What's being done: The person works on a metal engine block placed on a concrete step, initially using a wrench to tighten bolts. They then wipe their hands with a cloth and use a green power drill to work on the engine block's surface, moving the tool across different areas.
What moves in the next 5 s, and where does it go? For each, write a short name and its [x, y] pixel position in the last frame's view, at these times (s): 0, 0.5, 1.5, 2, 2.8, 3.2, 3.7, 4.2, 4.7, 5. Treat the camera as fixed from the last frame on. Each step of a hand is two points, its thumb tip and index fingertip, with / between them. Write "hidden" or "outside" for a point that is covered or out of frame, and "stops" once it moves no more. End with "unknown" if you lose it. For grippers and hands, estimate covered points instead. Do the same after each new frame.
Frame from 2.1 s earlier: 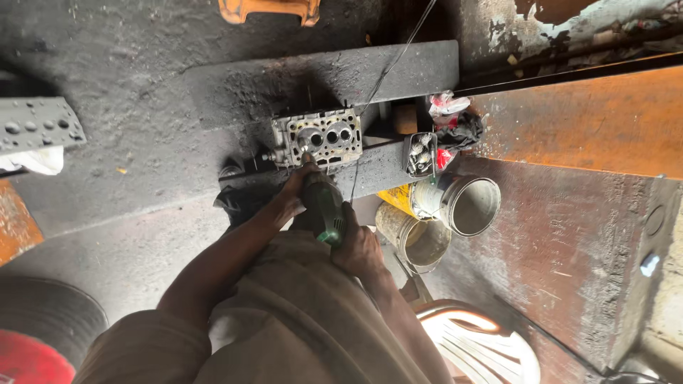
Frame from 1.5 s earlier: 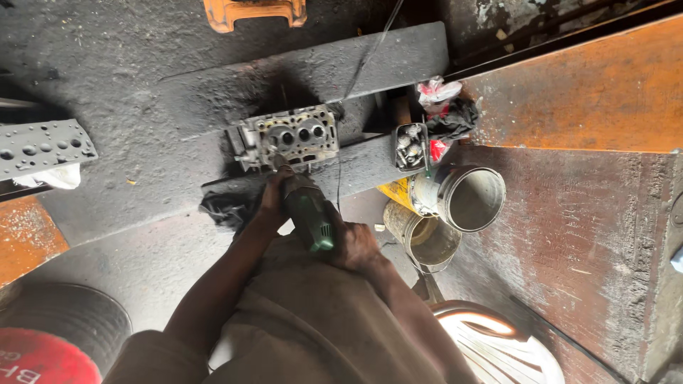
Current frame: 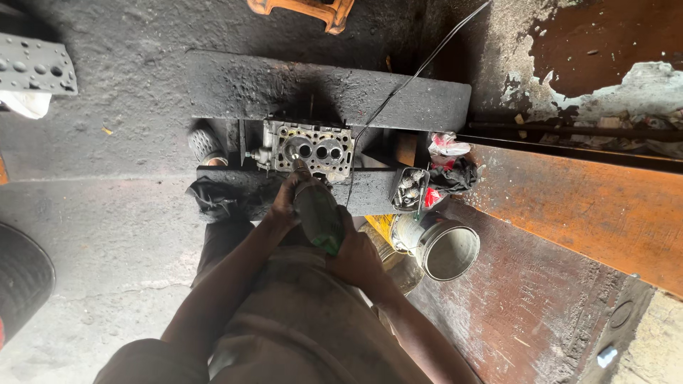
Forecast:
green corded power drill: [317, 212] [351, 170] [341, 190] [316, 181] [314, 192] [295, 158] [342, 172] [327, 169] [293, 160] [306, 160]
left hand: [300, 175]/[315, 177] [320, 141]/[337, 144] [306, 155]/[327, 160] [291, 154]/[317, 154] [314, 151]/[305, 143] [292, 116]/[288, 107] [348, 135]/[348, 125] [333, 128]/[331, 119] [292, 111]/[287, 101] [307, 114]/[301, 106]
right hand: [325, 252]/[344, 203] [369, 208]/[364, 175] [360, 234]/[347, 184] [338, 215]/[329, 159] [335, 217]/[327, 201] [308, 178]/[287, 154] [350, 193]/[340, 167] [337, 190]/[328, 162] [308, 176]/[293, 152] [323, 182]/[310, 155]

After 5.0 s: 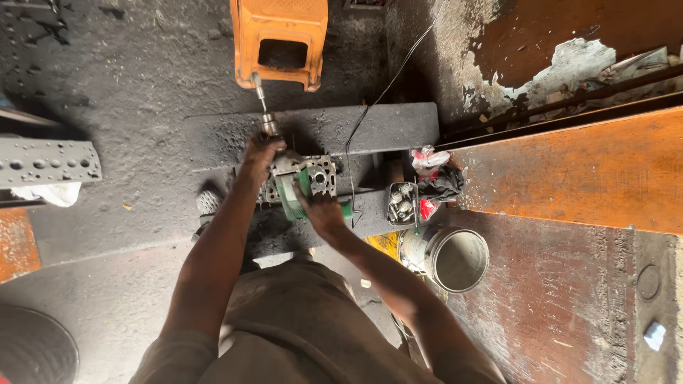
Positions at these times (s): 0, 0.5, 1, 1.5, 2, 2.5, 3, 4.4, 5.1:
green corded power drill: [291, 186] [326, 231] [274, 204] [307, 109] [361, 183] [354, 204] [315, 229] [298, 220] [297, 209]
left hand: [285, 145]/[280, 140] [314, 217]/[310, 204] [273, 196]/[287, 199] [283, 208]/[292, 213] [297, 195]/[311, 201] [320, 182]/[323, 187] [293, 203]/[302, 201] [279, 193]/[303, 195] [288, 191]/[294, 188]
right hand: [312, 203]/[293, 179] [356, 265]/[348, 219] [292, 218]/[281, 180] [318, 118]/[326, 116] [371, 200]/[370, 199] [357, 230]/[357, 209] [333, 264]/[340, 220] [307, 250]/[314, 198] [302, 233]/[318, 191]

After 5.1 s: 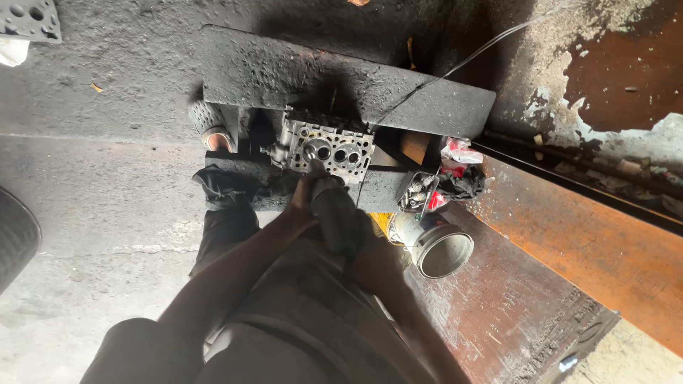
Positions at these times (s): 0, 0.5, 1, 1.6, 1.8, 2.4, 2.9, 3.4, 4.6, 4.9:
green corded power drill: [335, 215] [338, 215] [318, 227] [339, 212] [348, 203] [376, 204] [367, 213] [380, 215] [351, 233] [348, 232]
left hand: [327, 186]/[330, 177] [311, 169]/[331, 172] [316, 176]/[322, 181] [316, 167]/[335, 177] [326, 159]/[342, 168] [340, 161]/[358, 168] [339, 169]/[350, 177] [348, 172]/[352, 178] [340, 188]/[343, 196] [337, 189]/[342, 197]
right hand: [342, 256]/[365, 209] [333, 255]/[366, 207] [313, 273]/[348, 218] [356, 251]/[360, 202] [370, 250]/[368, 199] [397, 255]/[384, 199] [380, 256]/[382, 207] [389, 255]/[385, 223] [354, 275]/[358, 238] [346, 276]/[361, 237]

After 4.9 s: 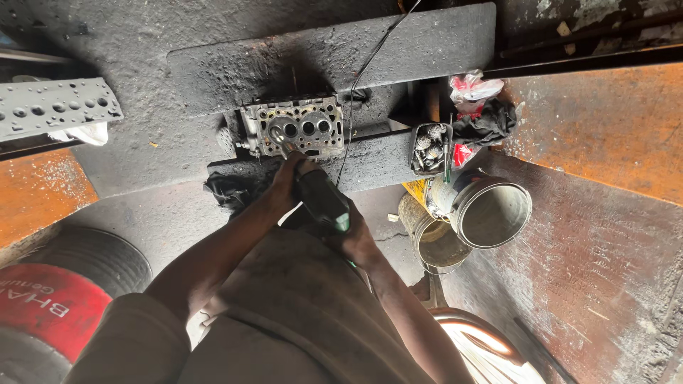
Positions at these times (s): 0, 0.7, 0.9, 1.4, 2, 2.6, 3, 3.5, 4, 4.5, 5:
green corded power drill: [321, 195] [318, 204] [311, 203] [311, 202] [310, 202] [299, 211] [286, 207] [260, 200] [253, 194] [297, 174] [314, 143]
left hand: [303, 154]/[314, 163] [301, 158]/[308, 164] [295, 157]/[304, 164] [297, 163]/[306, 163] [299, 159]/[308, 161] [287, 162]/[300, 166] [273, 162]/[293, 166] [256, 153]/[278, 165] [247, 156]/[277, 149] [283, 138]/[302, 144] [289, 118]/[303, 121]
right hand: [323, 240]/[331, 196] [319, 242]/[336, 198] [313, 234]/[332, 197] [326, 241]/[338, 197] [320, 236]/[329, 195] [313, 242]/[315, 201] [292, 243]/[295, 196] [245, 239]/[277, 184] [227, 233]/[263, 173] [295, 211]/[298, 162] [323, 180]/[317, 132]

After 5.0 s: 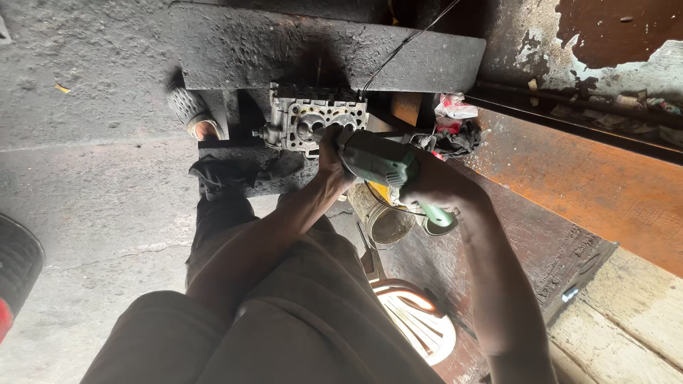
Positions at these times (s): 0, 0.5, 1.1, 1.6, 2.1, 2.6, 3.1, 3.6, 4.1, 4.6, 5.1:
green corded power drill: [377, 162] [382, 158] [385, 164] [375, 179] [375, 182] [375, 188] [345, 189] [358, 181] [338, 186] [320, 199] [322, 201]
left hand: [340, 127]/[352, 131] [341, 124]/[352, 130] [345, 129]/[354, 135] [341, 135]/[351, 143] [342, 139]/[350, 146] [342, 143]/[347, 154] [323, 143]/[333, 151] [332, 139]/[344, 142] [319, 144]/[331, 148] [316, 149]/[329, 159] [321, 152]/[321, 159]
right hand: [405, 205]/[389, 156] [409, 201]/[390, 146] [411, 207]/[398, 163] [390, 219]/[381, 187] [389, 223]/[385, 192] [389, 230]/[383, 191] [367, 234]/[368, 180] [378, 228]/[375, 171] [356, 229]/[361, 173] [321, 245]/[345, 185] [331, 249]/[351, 188]

